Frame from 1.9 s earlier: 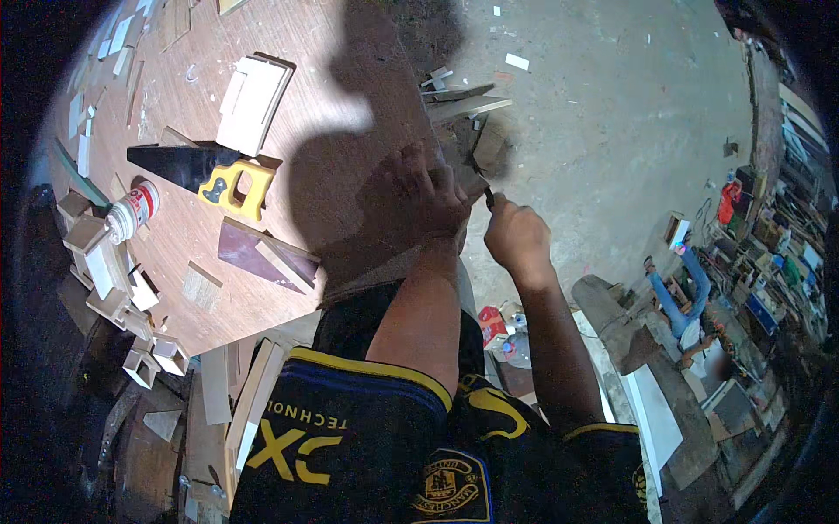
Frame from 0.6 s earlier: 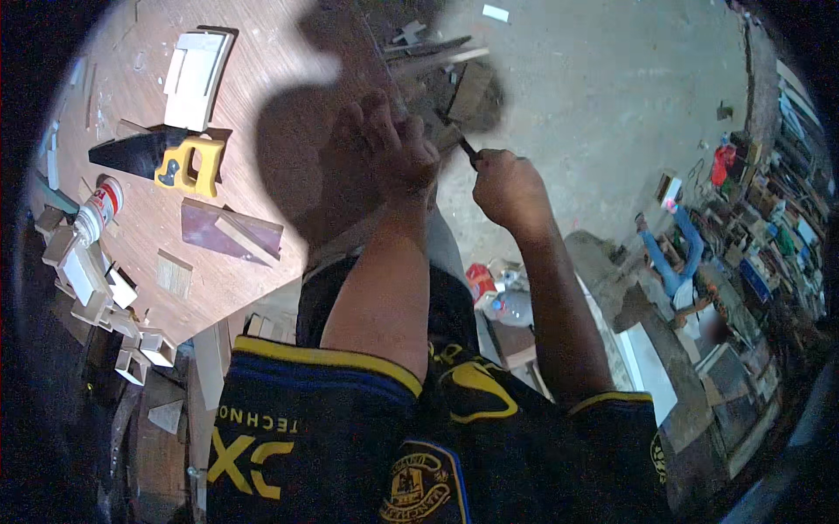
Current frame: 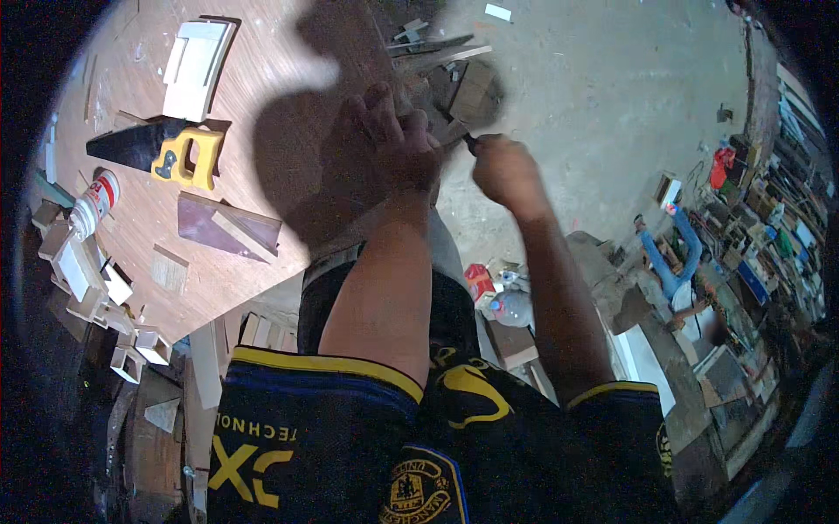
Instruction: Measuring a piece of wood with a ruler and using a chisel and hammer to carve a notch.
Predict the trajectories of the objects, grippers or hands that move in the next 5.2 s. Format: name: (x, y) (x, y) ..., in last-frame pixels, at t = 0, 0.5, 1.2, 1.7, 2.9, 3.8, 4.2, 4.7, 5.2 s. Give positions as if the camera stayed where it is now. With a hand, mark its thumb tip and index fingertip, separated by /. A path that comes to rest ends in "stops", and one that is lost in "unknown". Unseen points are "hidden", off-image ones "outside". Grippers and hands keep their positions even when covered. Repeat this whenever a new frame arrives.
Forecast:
hacksaw blade with black handle: (465, 136) (470, 137) (466, 137) (471, 138) (473, 136) (471, 135) (456, 124) (430, 109) (449, 122)
small wood strip: (450, 134) (447, 141) (449, 146) (452, 144) (456, 141) (456, 140) (438, 129) (421, 123) (436, 129)
left hand: (418, 132)/(415, 122) (420, 131)/(418, 123) (416, 123)/(414, 112) (424, 126)/(415, 114) (445, 122)/(426, 108) (448, 127)/(429, 120) (428, 120)/(413, 105) (405, 107)/(381, 87) (407, 106)/(381, 84)
right hand: (486, 155)/(486, 159) (489, 156)/(487, 155) (482, 142)/(481, 142) (484, 146)/(483, 150) (484, 141)/(484, 145) (473, 145)/(476, 145) (460, 137)/(465, 139) (435, 132)/(441, 130) (450, 139)/(461, 144)

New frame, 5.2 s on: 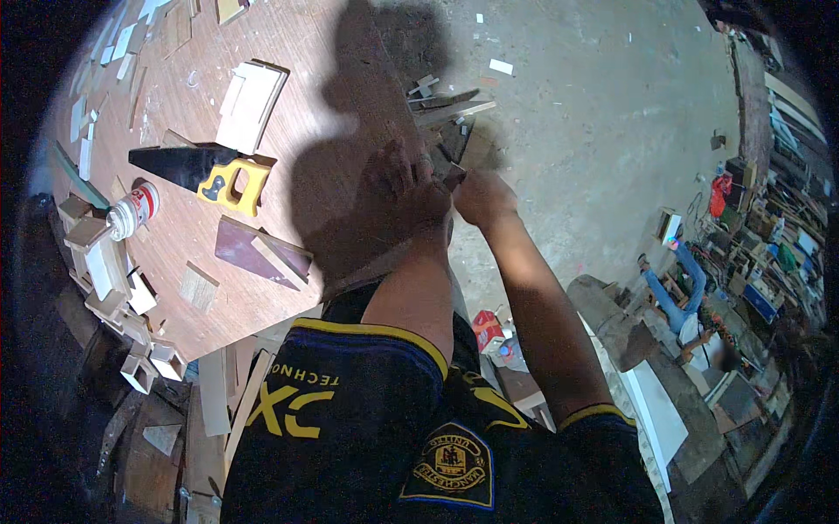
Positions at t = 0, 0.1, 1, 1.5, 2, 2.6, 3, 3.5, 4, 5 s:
hacksaw blade with black handle: (460, 173) (465, 184) (449, 163) (461, 179) (466, 184) (467, 184) (469, 185) (467, 184) (469, 189) (465, 181)
left hand: (425, 158)/(403, 139) (424, 159)/(402, 139) (429, 180)/(413, 156) (433, 177)/(419, 152) (430, 180)/(424, 153) (445, 187)/(428, 171) (447, 181)/(421, 165) (457, 174)/(424, 162) (459, 170)/(426, 160) (456, 181)/(428, 164)
right hand: (461, 188)/(471, 193) (469, 197)/(477, 203) (452, 180)/(457, 180) (471, 203)/(473, 205) (484, 213)/(485, 208) (482, 208)/(480, 210) (482, 208)/(481, 207) (483, 192)/(485, 197) (486, 196)/(487, 199) (482, 192)/(482, 195)

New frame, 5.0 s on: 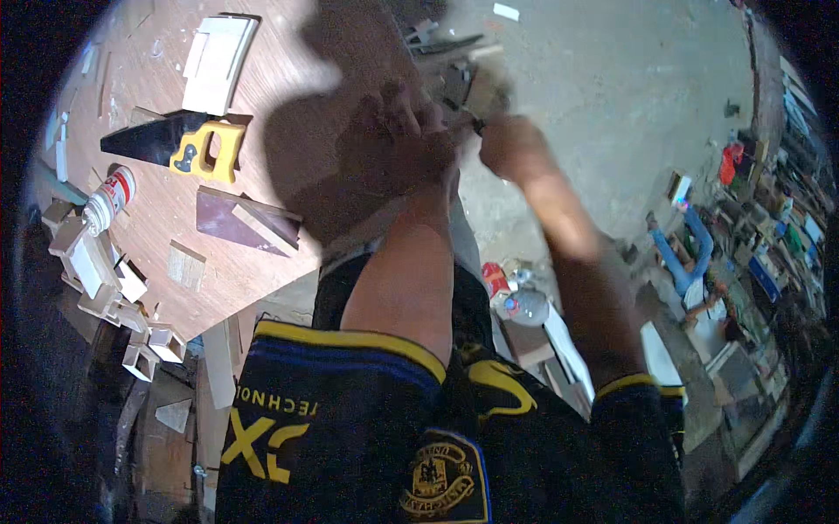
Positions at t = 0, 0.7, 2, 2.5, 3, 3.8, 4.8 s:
hacksaw blade with black handle: (475, 124) (476, 127) (491, 112) (419, 203) (436, 341) (466, 390) (528, 196)
small wood strip: (459, 128) (456, 123) (438, 140) (458, 257) (501, 320) (486, 347) (474, 159)
left hand: (464, 125)/(430, 106) (461, 117)/(427, 100) (424, 127)/(423, 116) (444, 279)/(449, 209) (499, 348)/(481, 295) (478, 373)/(482, 315) (463, 162)/(449, 159)
right hand: (494, 137)/(493, 140) (495, 139)/(497, 143) (518, 170)/(516, 145) (562, 283)/(556, 243) (558, 334)/(563, 311) (583, 370)/(613, 317) (537, 225)/(537, 197)

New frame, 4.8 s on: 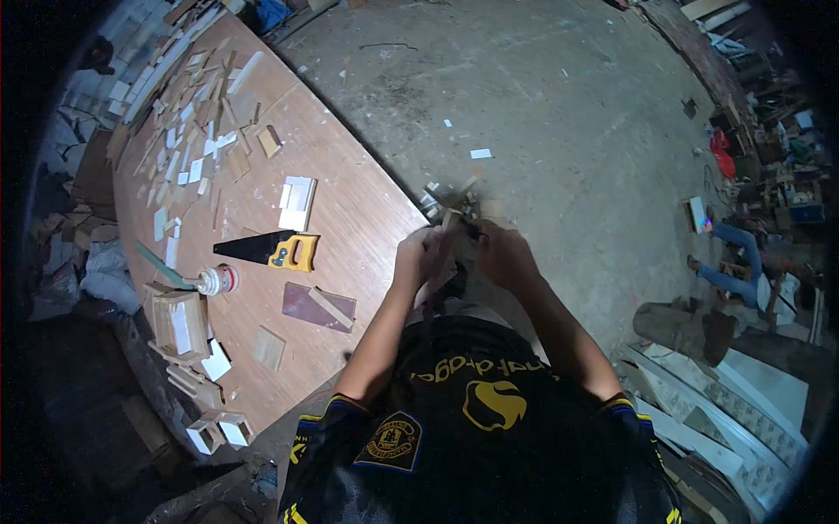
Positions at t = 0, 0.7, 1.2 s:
left hand: (436, 231)/(433, 238) (440, 224)/(431, 220) (443, 231)/(434, 225)
right hand: (480, 237)/(475, 223) (467, 224)/(475, 223) (468, 233)/(477, 229)

